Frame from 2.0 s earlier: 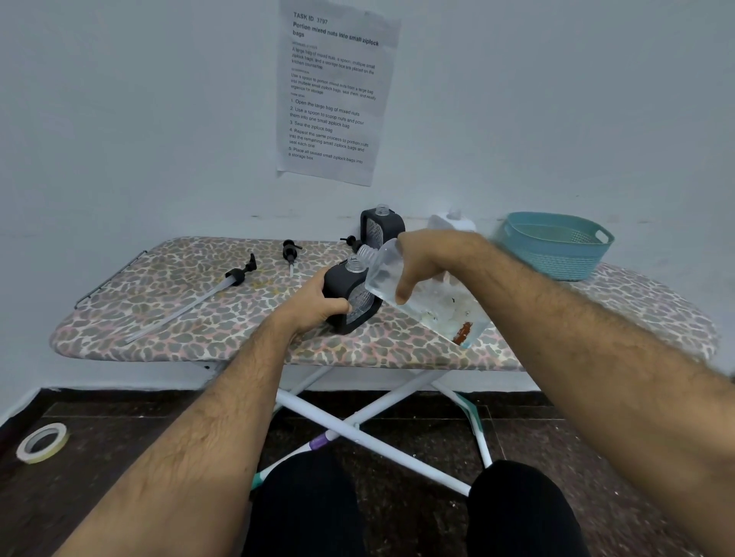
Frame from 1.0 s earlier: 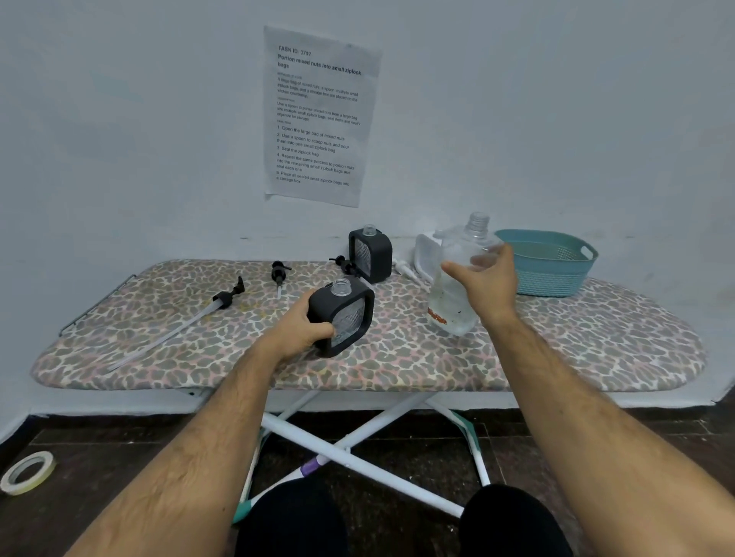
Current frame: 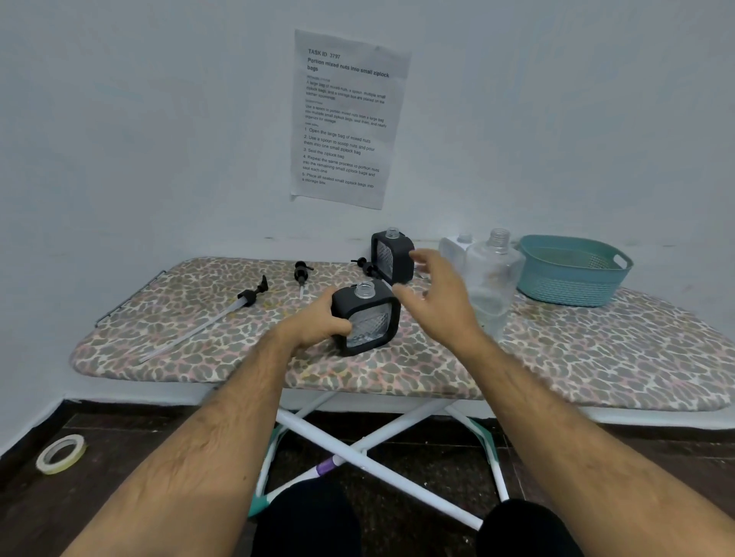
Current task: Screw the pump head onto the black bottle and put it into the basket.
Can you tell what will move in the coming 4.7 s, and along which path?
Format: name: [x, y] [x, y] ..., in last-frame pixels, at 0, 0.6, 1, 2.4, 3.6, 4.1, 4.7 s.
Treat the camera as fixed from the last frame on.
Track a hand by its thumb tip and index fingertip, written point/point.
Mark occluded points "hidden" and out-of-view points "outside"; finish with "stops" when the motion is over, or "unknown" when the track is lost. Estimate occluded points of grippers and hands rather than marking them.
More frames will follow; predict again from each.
black pump head with short tube: [301, 273] [301, 273] [301, 273] [312, 211] [367, 269] [367, 274] [365, 276]
left hand: [351, 333]/[352, 301] [265, 288]/[263, 278] [277, 277]/[271, 267] [320, 212]/[317, 210] [369, 284]/[365, 265] [371, 289]/[370, 272] [364, 293]/[357, 251]
right hand: [393, 284]/[411, 252] [384, 280]/[374, 278] [394, 286]/[371, 291] stops

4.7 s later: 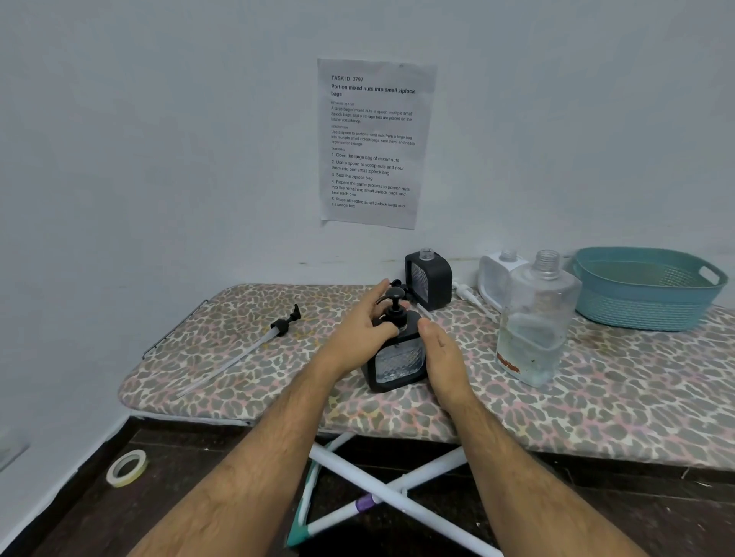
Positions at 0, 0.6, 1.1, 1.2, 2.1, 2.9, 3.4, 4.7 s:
left hand: [394, 326]/[387, 280] [381, 317]/[369, 278] [402, 318]/[375, 280] [397, 319]/[371, 283] [409, 318]/[376, 277] [411, 314]/[394, 307] stops

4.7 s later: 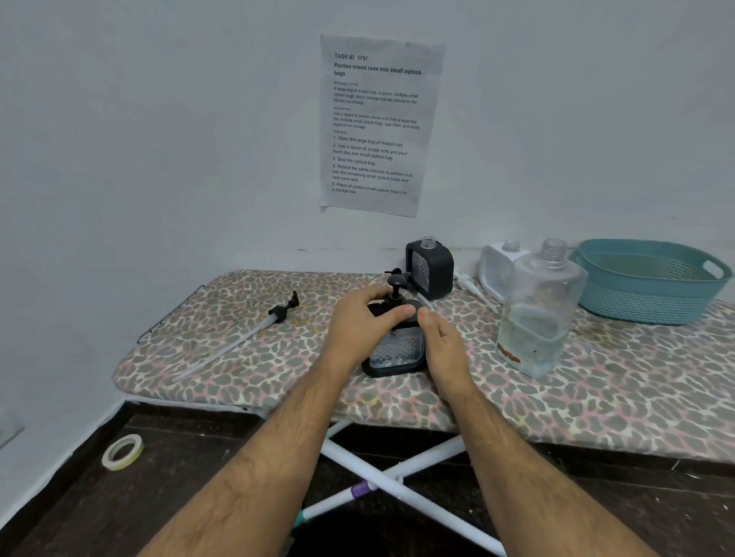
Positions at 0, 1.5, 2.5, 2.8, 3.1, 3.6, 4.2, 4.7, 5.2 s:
black square dispenser bottle: [395, 340] [393, 338] [432, 324] [515, 303] [642, 278] outside [715, 223] [683, 254] [665, 262]
black pump head with short tube: [396, 292] [396, 294] [440, 265] [522, 229] [662, 191] outside outside [696, 215] [675, 228]
left hand: [409, 305]/[397, 293] [391, 303]/[381, 284] [406, 308]/[403, 289] [481, 282]/[478, 264] [603, 252]/[591, 235] [703, 216]/[696, 204] [678, 223]/[659, 211] [673, 271]/[652, 251] [674, 276]/[648, 271]
right hand: [420, 309]/[402, 316] [417, 309]/[402, 321] [456, 292]/[453, 290] [549, 270]/[546, 254] [704, 243]/[684, 227] outside [728, 210]/outside [683, 240]/[717, 245] [659, 251]/[694, 253]

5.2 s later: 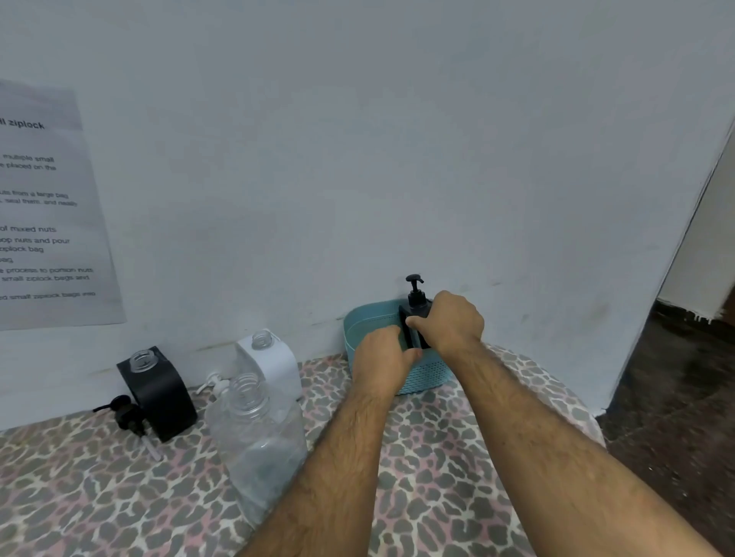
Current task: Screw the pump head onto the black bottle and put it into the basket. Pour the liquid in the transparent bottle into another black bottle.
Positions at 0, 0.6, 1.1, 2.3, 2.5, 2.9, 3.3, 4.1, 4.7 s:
black pump head with short tube: [416, 291] [430, 299] stops
black square dispenser bottle: [156, 393] [156, 393] [156, 393] [156, 393] [156, 393] [156, 393] [156, 393] [158, 391] [66, 461]
left hand: [421, 346]/[402, 340] [420, 346]/[400, 339] [419, 345]/[406, 321] [89, 506]/[48, 400] [2, 551]/outside outside [18, 525]/outside [7, 518]/outside outside
right hand: [408, 316]/[434, 315] [417, 335]/[451, 319] [431, 303]/[463, 313] [189, 350]/[227, 351] [50, 416]/[105, 399] [36, 481]/[90, 451] [96, 457]/[162, 400] [148, 422]/[183, 388] [77, 494]/[106, 433]

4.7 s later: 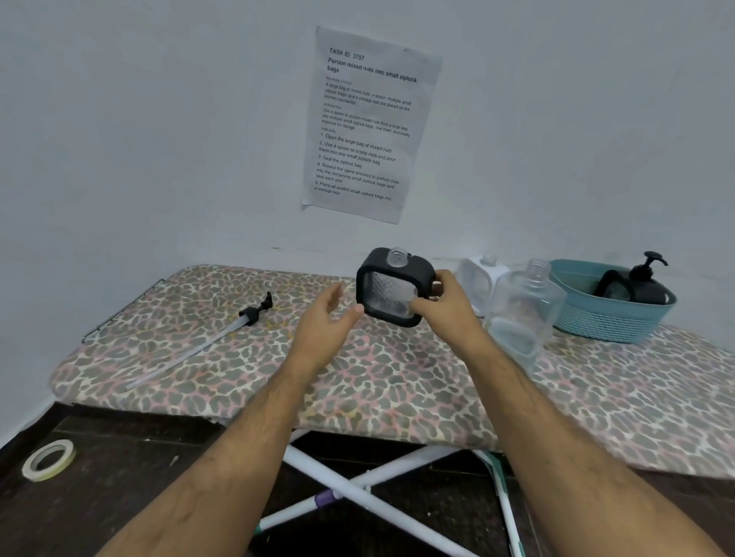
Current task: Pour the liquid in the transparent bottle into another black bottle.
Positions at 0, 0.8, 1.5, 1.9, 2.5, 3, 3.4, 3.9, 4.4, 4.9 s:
transparent plastic bottle: [525, 314] [525, 314] [525, 314] [525, 314] [525, 314] [516, 331] [520, 334] [513, 334] [512, 351] [510, 364]
black square dispenser bottle: [395, 287] [403, 359] [409, 353] stops
left hand: [363, 304]/[336, 279] [394, 367]/[377, 327] [401, 357]/[381, 321] [407, 361]/[383, 322] [411, 354]/[387, 325] [411, 358]/[385, 324] [409, 365]/[386, 328] stops
right hand: [410, 303]/[421, 278] [428, 370]/[425, 341] [441, 366]/[433, 327] [454, 334]/[456, 303] [527, 314]/[590, 300] [504, 336]/[538, 313] [508, 334]/[540, 309] [489, 328]/[534, 287] [486, 358]/[498, 304] [482, 371]/[485, 316]

